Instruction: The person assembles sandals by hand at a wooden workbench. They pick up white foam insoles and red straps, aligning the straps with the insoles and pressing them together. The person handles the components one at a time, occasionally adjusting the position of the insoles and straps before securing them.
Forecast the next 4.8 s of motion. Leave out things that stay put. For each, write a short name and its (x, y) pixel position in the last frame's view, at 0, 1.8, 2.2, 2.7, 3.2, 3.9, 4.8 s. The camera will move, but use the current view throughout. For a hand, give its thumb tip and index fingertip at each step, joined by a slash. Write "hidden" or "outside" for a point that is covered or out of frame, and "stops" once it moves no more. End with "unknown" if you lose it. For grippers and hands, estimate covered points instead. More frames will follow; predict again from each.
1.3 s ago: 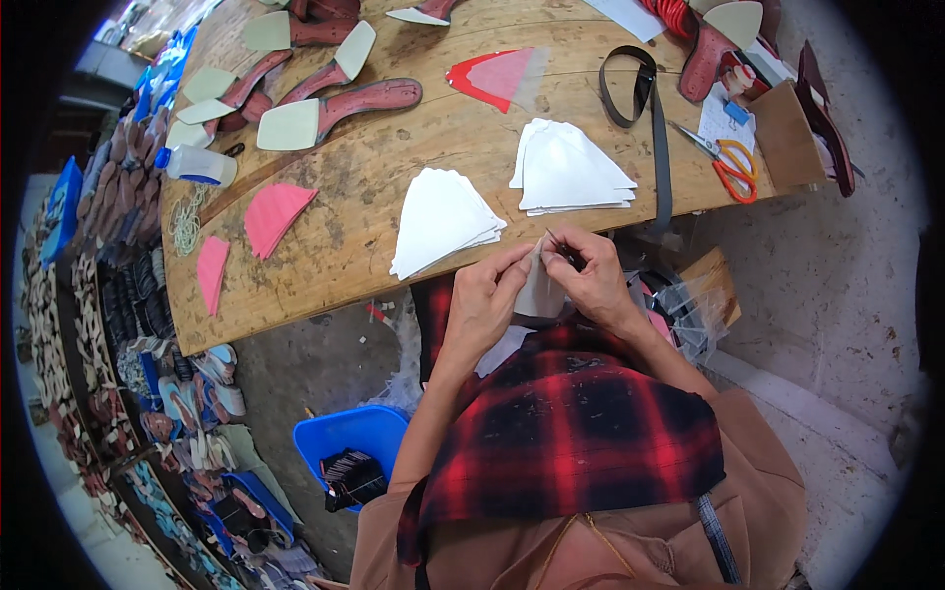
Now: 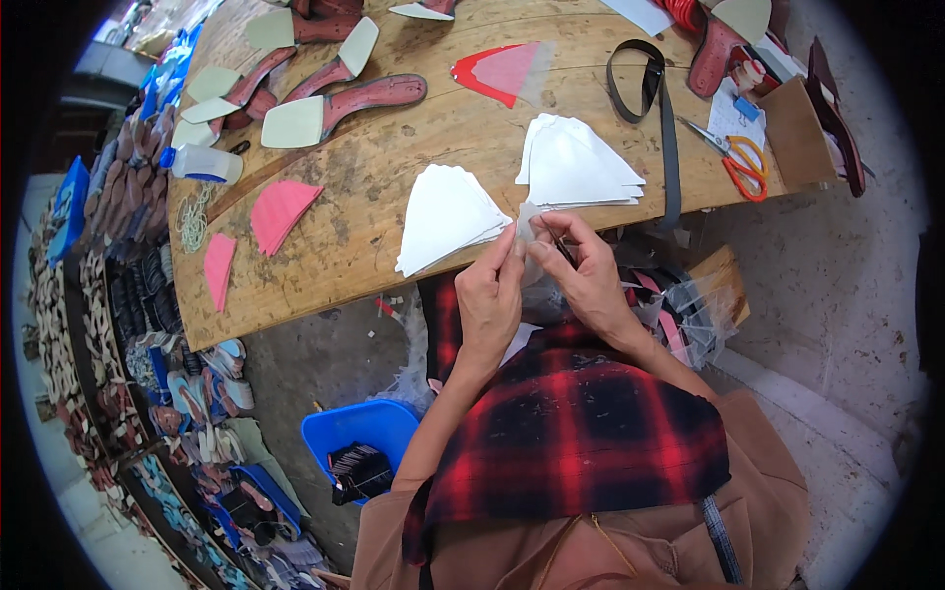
white-backed toe piece: (532, 258) (535, 281) (539, 280) (544, 262) (451, 225) (448, 214) (448, 214)
red and white toe piece: (501, 72) (501, 72) (501, 72) (501, 72) (501, 72) (496, 75) (409, 345)
small black thread snips: (563, 248) (552, 277) (563, 270) (561, 233) (642, 290) (648, 264) (450, 306)
clear film piece: hidden hidden hidden (546, 303) (607, 276) (611, 295) hidden
left hand: (518, 249)/(510, 225) (522, 251)/(534, 243) (529, 248)/(534, 241) (529, 247)/(540, 230) (399, 224)/(396, 211) (475, 83)/(446, 71) (374, 342)/(375, 320)
right hand: (541, 241)/(540, 229) (544, 276)/(542, 259) (547, 277)/(548, 259) (534, 232)/(531, 253) (633, 289)/(641, 301) (639, 265)/(643, 257) (422, 329)/(425, 330)

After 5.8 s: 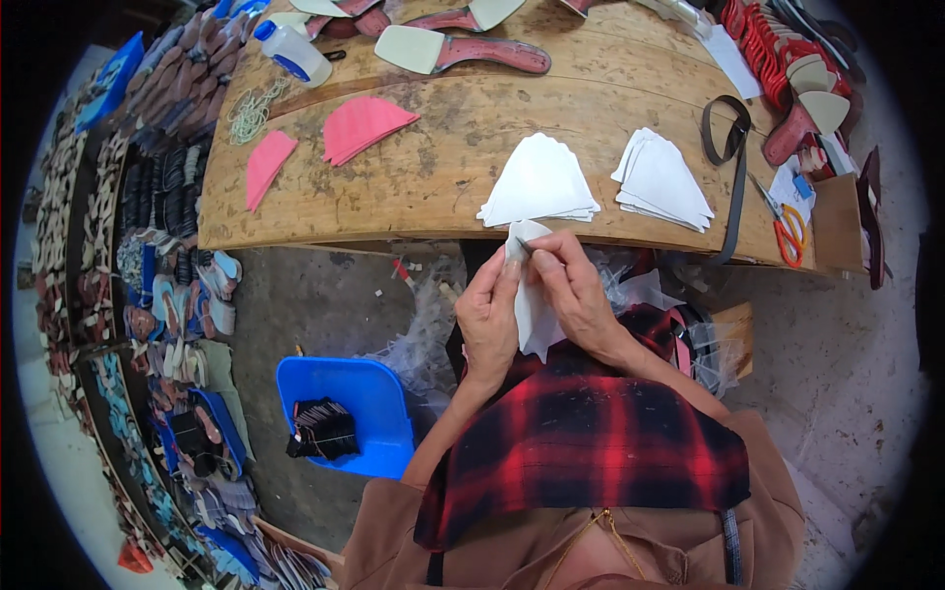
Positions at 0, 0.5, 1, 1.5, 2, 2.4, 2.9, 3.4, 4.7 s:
red and white toe piece: (529, 288) (540, 305) (521, 258) (432, 221) (594, 248) (689, 170) stops
small black thread snips: (536, 264) (552, 264) (562, 295) (588, 252) (611, 212) (627, 182) hidden hidden hidden
bundle of red and white toe pieces: (679, 15) hidden hidden hidden hidden hidden hidden hidden (662, 1)
clear film piece: hidden hidden (554, 248) (489, 226) (573, 225) hidden hidden hidden hidden
left hand: (512, 266)/(511, 245) (525, 276)/(524, 249) (495, 233)/(506, 229) (386, 210)/(390, 207) (536, 212)/(532, 218) (419, 343)/(408, 337) (576, 311)/(568, 288) (390, 342)/(388, 333) (498, 191)/(468, 153)
right hand: (535, 266)/(532, 254) (541, 270)/(546, 255) (541, 298)/(547, 278) (629, 288)/(634, 299) (603, 256)/(602, 235) (615, 175)/(626, 164) (647, 297)/(648, 278) (722, 312)/(732, 293) (676, 19)/outside

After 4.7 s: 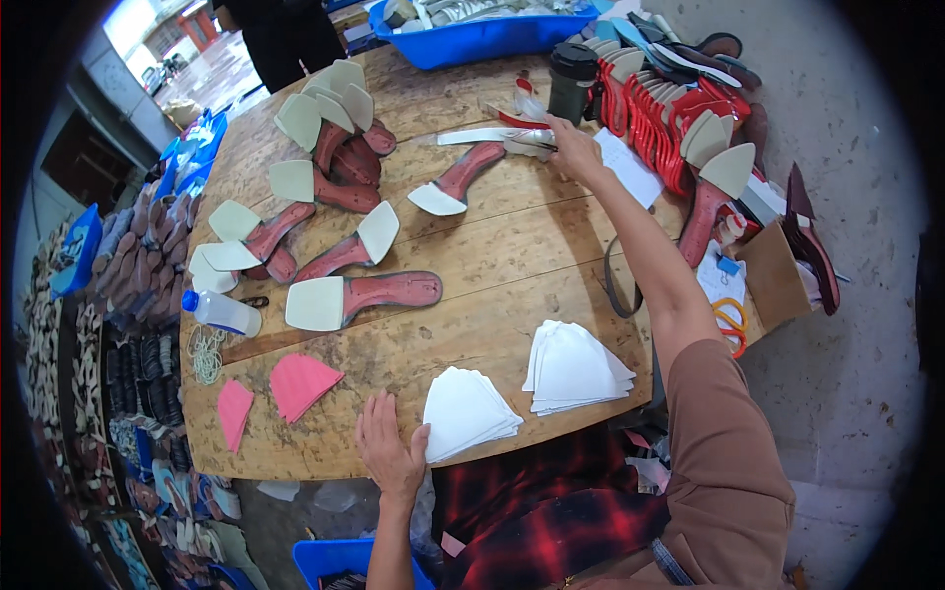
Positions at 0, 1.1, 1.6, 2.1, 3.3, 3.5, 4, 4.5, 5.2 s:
small black thread snips: hidden (547, 281) (517, 318) (478, 364) (498, 387) (512, 377) (551, 348) (495, 371) (523, 349)
bundle of red and white toe pieces: (532, 145) (506, 269) (444, 328) (447, 374) (404, 375) (370, 359) (414, 400) (425, 404) (205, 366)
pale rubber band: hidden (509, 270) (440, 323) (445, 370) (440, 390) (513, 376) (537, 366) (485, 391) (512, 363)
left hand: (428, 426)/(393, 400) (518, 286)/(506, 274) (425, 330)/(427, 287) (423, 380)/(431, 339) (370, 366)/(371, 350) (338, 367)/(343, 343) (376, 394)/(372, 370) (432, 410)/(422, 386) (223, 359)/(217, 354)
right hand: (553, 151)/(549, 123) (524, 295)/(520, 257) (493, 238)/(492, 223) (452, 387)/(440, 353) (496, 399)/(485, 375) (521, 362)/(509, 358) (523, 374)/(501, 330) (460, 389)/(475, 380) (512, 366)/(503, 358)

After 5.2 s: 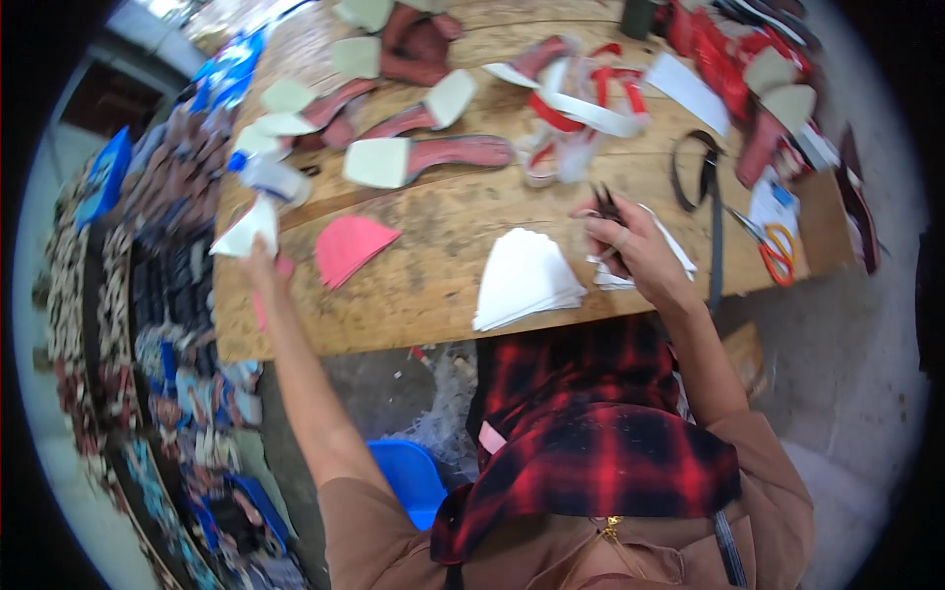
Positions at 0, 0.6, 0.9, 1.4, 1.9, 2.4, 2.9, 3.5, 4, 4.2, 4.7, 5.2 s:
small black thread snips: (608, 208) (473, 250) (556, 221) (656, 107) hidden hidden hidden hidden (774, 156) (793, 102) hidden hidden
bundle of red and white toe pieces: (248, 232) (281, 224) stops
long red strap with white back: (561, 121) (561, 121) (561, 121) (595, 97) (740, 339) (771, 466) (726, 382) (466, 497) (586, 416) (607, 399) (598, 391) (612, 393)
long red strap with white back: (594, 114) (594, 114) (594, 114) (612, 77) (636, 96) (595, 75) (595, 75) (542, 55) (720, 210) (725, 112) (569, 7) (869, 322)
maroon insole with pointed white toe: (529, 62) (529, 62) (529, 62) (529, 62) (529, 62) (529, 62) (529, 62) (529, 62) (735, 228) (707, 152) (617, 46) hidden
pale rubber band: (595, 221) (430, 232) (363, 240) hidden hidden hidden hidden hidden hidden hidden hidden hidden
long translucent film strip: hidden hidden hidden hidden (726, 163) (731, 231) (687, 359) (584, 417) (646, 395) (649, 347) (642, 327) (678, 329)
left hand: (268, 226)/(262, 222) (465, 283)/(425, 211) (353, 235)/(362, 220) (496, 253)/(503, 223) outside outside (697, 387)/(689, 400) (406, 466)/(447, 449) (566, 367)/(591, 353) (567, 349)/(597, 334) (536, 348)/(575, 325) (596, 387)/(620, 371)
right hand: (596, 222)/(585, 217) (490, 257)/(483, 237) (536, 224)/(537, 200) (644, 114)/(650, 108) (765, 322)/(763, 319) (733, 472)/(735, 472) (749, 350)/(708, 340) (580, 93)/(591, 90) (754, 148)/(749, 149) (761, 89)/(754, 95) outside unknown

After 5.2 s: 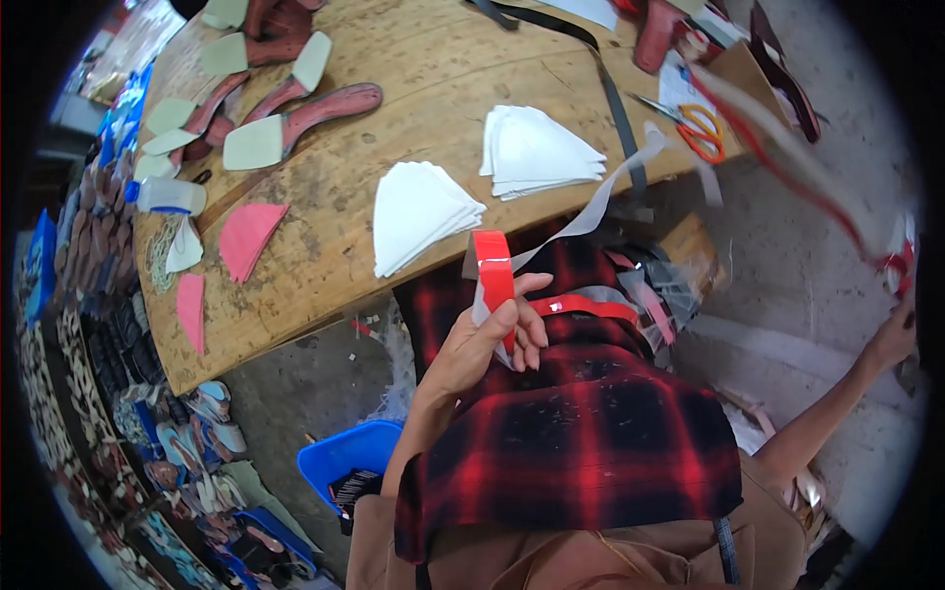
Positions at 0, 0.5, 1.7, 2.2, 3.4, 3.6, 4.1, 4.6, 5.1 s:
small black thread snips: hidden hidden (567, 320) (532, 297) (576, 268) hidden hidden hidden hidden
long red strap with white back: (539, 305) (543, 313) (499, 298) (507, 292) (561, 285) (586, 216) (588, 225) (597, 227) (670, 205)
long translucent film strip: (591, 214) (688, 231) (500, 331) (557, 317) (584, 311) (438, 304) (428, 381) (482, 331) (399, 330)
left hand: (510, 300)/(541, 279) (554, 323)/(578, 328) (415, 226)/(454, 209) (425, 258)/(472, 256) (542, 300)/(553, 280) (389, 340)/(390, 331) (297, 470)/(297, 473) (538, 337)/(511, 288) (289, 401)/(286, 396)
right hand: (897, 304)/(900, 312) (538, 280)/(532, 297) (551, 331)/(529, 311) (513, 271)/(494, 256) (572, 269)/(575, 250) (683, 167)/(683, 166) (752, 230)/(755, 210) (553, 260)/(549, 247) (790, 168)/(795, 163)

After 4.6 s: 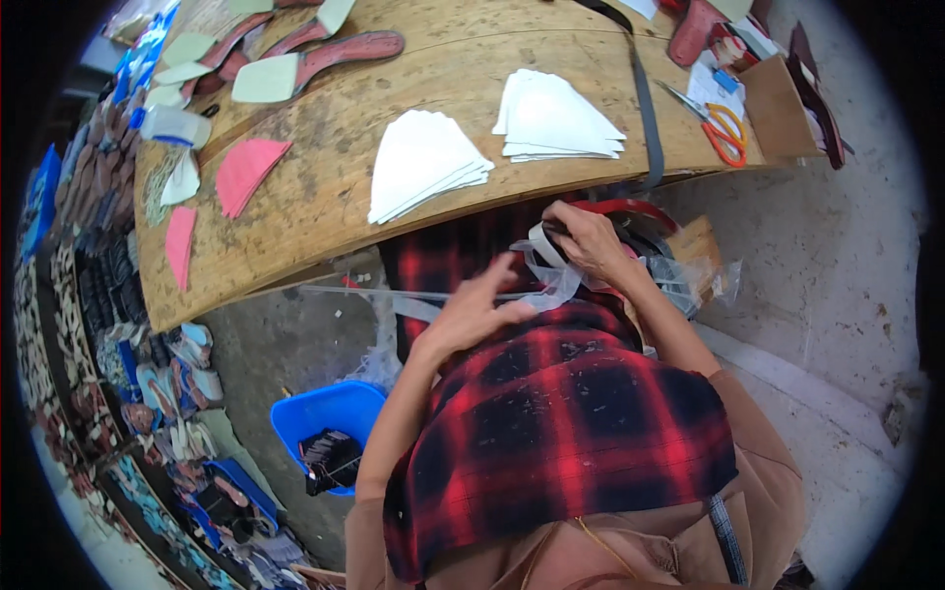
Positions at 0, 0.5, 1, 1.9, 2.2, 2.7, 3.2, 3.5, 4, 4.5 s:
long red strap with white back: (605, 208) (685, 192) (565, 259) (537, 288) (609, 269) (492, 268) (420, 266) (499, 284) (514, 307) (583, 283)
long translucent film strip: (472, 298) (389, 289) (354, 378) (386, 311) (336, 394) hidden hidden hidden hidden hidden
left hand: (530, 311)/(509, 258) (268, 350)/(266, 344) (258, 430)/(270, 438) (330, 326)/(332, 325) (281, 446)/(283, 454) (392, 236)/(476, 186) (205, 259)/(219, 254) (175, 335)/(172, 329) (166, 307)/(173, 298) (396, 198)/(421, 182)
right hand: (556, 235)/(553, 221) (810, 184)/(816, 180) (727, 230)/(729, 214) (577, 274)/(583, 275) (692, 239)/(696, 251) (547, 285)/(518, 268) (670, 258)/(680, 273) (802, 203)/(798, 209) (757, 277)/(758, 269) (702, 46)/(720, 53)

